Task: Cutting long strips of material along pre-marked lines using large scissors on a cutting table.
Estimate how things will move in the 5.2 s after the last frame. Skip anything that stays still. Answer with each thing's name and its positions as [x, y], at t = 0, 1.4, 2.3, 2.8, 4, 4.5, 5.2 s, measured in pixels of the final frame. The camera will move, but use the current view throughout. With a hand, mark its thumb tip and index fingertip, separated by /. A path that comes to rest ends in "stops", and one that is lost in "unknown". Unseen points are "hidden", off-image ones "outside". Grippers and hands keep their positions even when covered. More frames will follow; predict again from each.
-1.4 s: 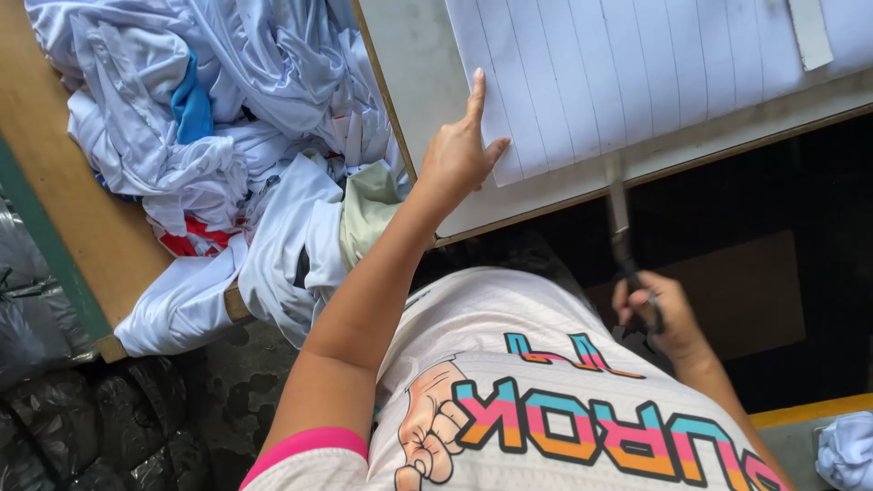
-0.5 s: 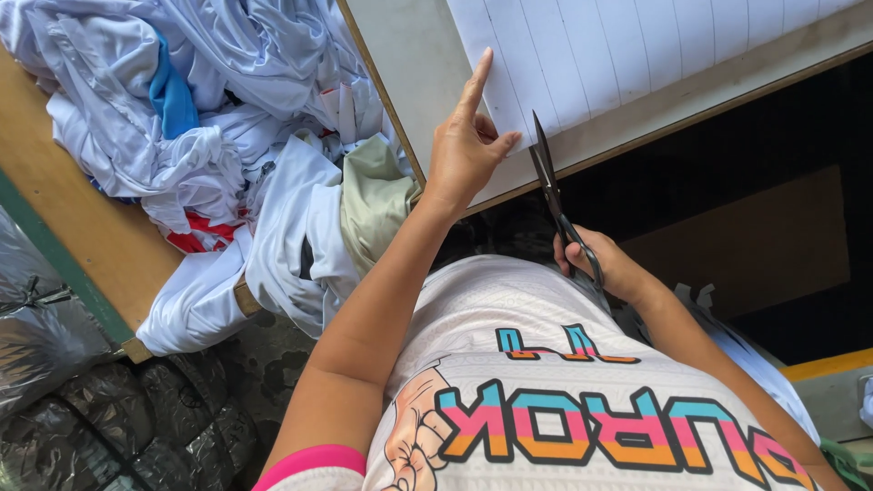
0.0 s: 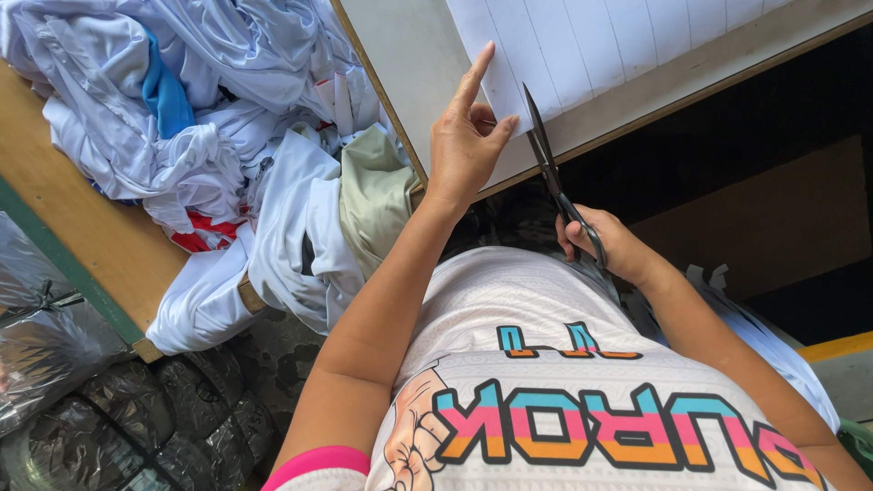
large black scissors: [551, 177] [551, 175] [543, 157] [539, 146] [533, 126] [527, 126] [524, 104]
long white strip of material: hidden [490, 70] [483, 61] [479, 51] [477, 39] stops
left hand: [515, 122]/[485, 47] [515, 121]/[499, 62] [488, 83]/[480, 46] [486, 84]/[477, 45] [485, 88]/[471, 43] [476, 53]/[465, 23] [477, 58]/[465, 19]
right hand: [567, 226]/[563, 245] [556, 226]/[567, 247] [548, 210]/[564, 234] [541, 193]/[557, 221] [523, 157]/[542, 203] [526, 143]/[546, 198] [518, 142]/[540, 179]

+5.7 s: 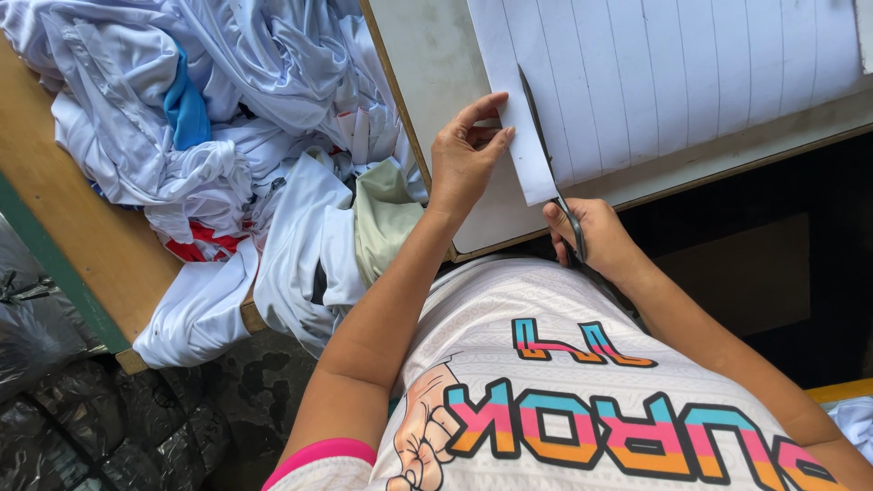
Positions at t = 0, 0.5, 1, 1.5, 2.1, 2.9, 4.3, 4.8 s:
large black scissors: [551, 170] [548, 157] [543, 141] [540, 127] [560, 169] [533, 97] [547, 126] [541, 118]
long white strip of material: [511, 105] [510, 94] [509, 90] [507, 79] [506, 67] [500, 53] [498, 23] [491, 17]
left hand: [511, 132]/[505, 96] [503, 81]/[490, 52] [489, 75]/[488, 43] [490, 76]/[486, 43] [487, 44]/[481, 11] [487, 44]/[481, 9] outside outside
right hand: [544, 203]/[561, 243] [538, 195]/[557, 231] [535, 182]/[556, 227] [531, 172]/[551, 214] [531, 155]/[554, 201] [524, 140]/[547, 183] [515, 110]/[536, 153] [510, 105]/[535, 145]

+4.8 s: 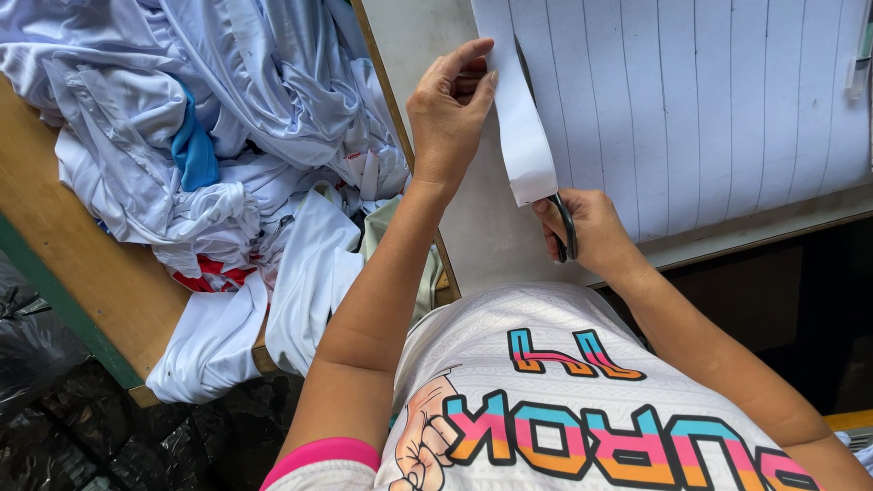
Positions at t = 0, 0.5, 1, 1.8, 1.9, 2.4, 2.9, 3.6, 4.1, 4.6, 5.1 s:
large black scissors: [561, 213] [538, 127] [560, 201] [560, 203] [560, 204] [563, 195] [559, 188] [534, 78] [532, 69] [530, 61] [529, 50]
long white strip of material: [516, 112] [510, 101] [515, 92] [517, 97] [517, 96] [522, 92] [518, 93] [526, 139] [525, 138] [520, 135] [519, 129]
left hand: [493, 74]/[490, 44] [495, 73]/[489, 36] [481, 18]/outside [487, 27]/outside [486, 28]/outside [487, 29]/outside [485, 29]/outside outside stops
right hand: [530, 199]/[553, 235] [529, 179]/[546, 215] [529, 182]/[541, 215] [527, 183]/[542, 218] [528, 183]/[540, 215] [527, 173]/[545, 202] [532, 172]/[546, 195] [539, 164]/[546, 184] [535, 151]/[538, 170] [534, 139]/[556, 155] [517, 117]/[545, 147]

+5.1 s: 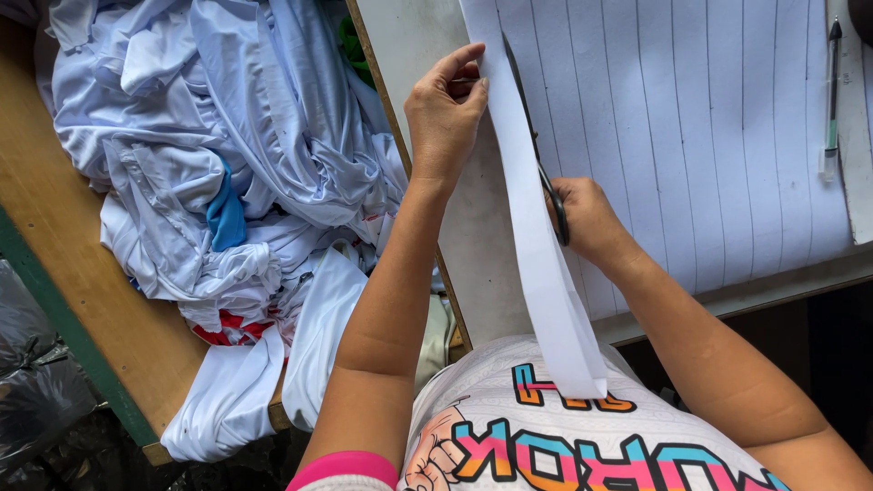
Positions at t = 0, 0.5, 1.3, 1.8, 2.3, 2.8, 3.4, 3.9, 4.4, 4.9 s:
large black scissors: [536, 143] [529, 129] [522, 103] [518, 88] [515, 65] [547, 152] [668, 281] [672, 382] [610, 357] [604, 355]
long white strip of material: [528, 205] [514, 204] [495, 201] [491, 195] [515, 196] [365, 218] [389, 248] stops
long white strip of material: hidden hidden hidden hidden hidden hidden hidden [563, 234] [569, 255] [578, 287]
left hand: [484, 81]/[482, 46] [487, 57]/[479, 29] [479, 43]/[470, 11] [478, 42]/[472, 12] [479, 44]/[472, 11] [312, 77]/[292, 59] [320, 107]/[314, 92] [559, 320]/[548, 318] [589, 315]/[557, 298] [587, 320]/[572, 324]
right hand: [527, 197]/[553, 224] [521, 165]/[540, 209] [510, 134]/[540, 180] [506, 114]/[532, 165] [501, 91]/[548, 136] [556, 196]/[568, 228] [658, 338]/[654, 355] [692, 428]/[706, 438] [635, 409]/[604, 404] [619, 409]/[607, 410]

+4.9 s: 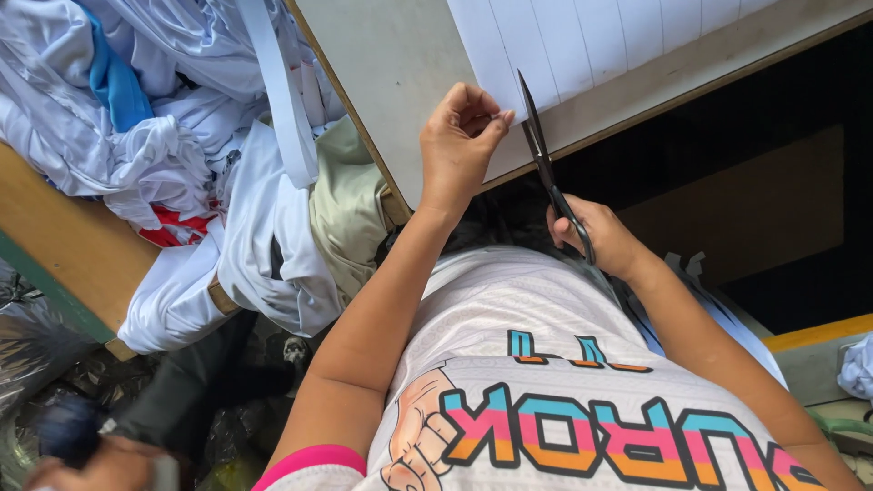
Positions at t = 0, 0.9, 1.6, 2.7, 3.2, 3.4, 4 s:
large black scissors: [544, 166] [545, 164] [543, 165] [535, 143] [535, 141] [533, 135] [530, 126]
long white strip of material: [488, 61] [493, 78] [494, 79] [488, 69] [486, 62] [484, 60] [482, 54]
left hand: [512, 114]/[491, 121] [509, 121]/[498, 86] [510, 120]/[496, 86] [510, 122]/[498, 88] [512, 123]/[497, 91] [506, 122]/[488, 84] [507, 120]/[490, 83]
right hand: [558, 220]/[558, 239] [552, 226]/[558, 243] [547, 228]/[561, 247] [537, 202]/[561, 229] [534, 197]/[559, 229] [529, 181]/[550, 224] [526, 168]/[548, 215]

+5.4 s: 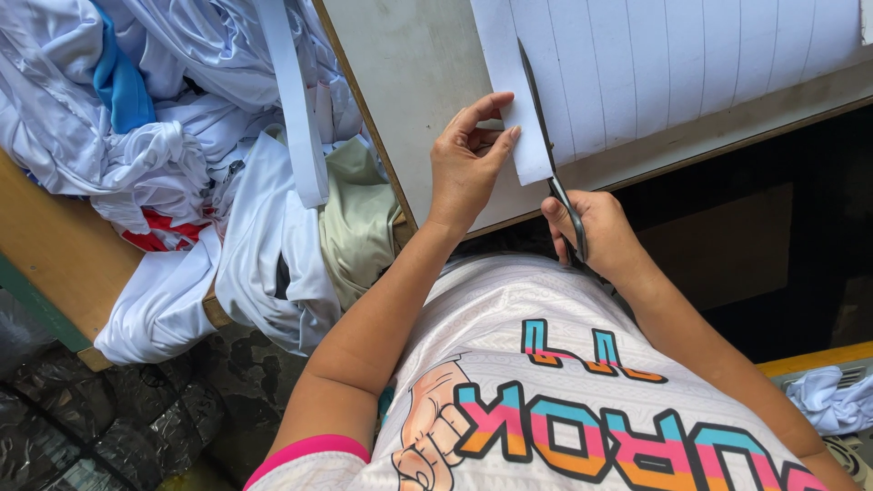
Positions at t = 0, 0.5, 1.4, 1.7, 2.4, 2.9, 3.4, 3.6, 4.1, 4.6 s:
large black scissors: [550, 153] [543, 126] [537, 108] [534, 91] [529, 67] [528, 54] [527, 53] [522, 39] outside outside
long white strip of material: [513, 93] [511, 87] [504, 58] [503, 56] [504, 47] [501, 37] [499, 31] [499, 30] [495, 17] outside
left hand: [516, 131]/[509, 98] [514, 133]/[504, 98] [502, 70]/[495, 36] [500, 69]/[493, 36] [498, 60]/[489, 27] outside outside outside outside outside
right hand: [542, 200]/[559, 238] [530, 163]/[547, 216] [525, 150]/[543, 202] [521, 136]/[544, 189] [520, 111]/[540, 161] [515, 106]/[566, 139] [515, 109]/[563, 141] [512, 96]/[560, 132] [496, 52]/[549, 94] [496, 47]/[553, 85]

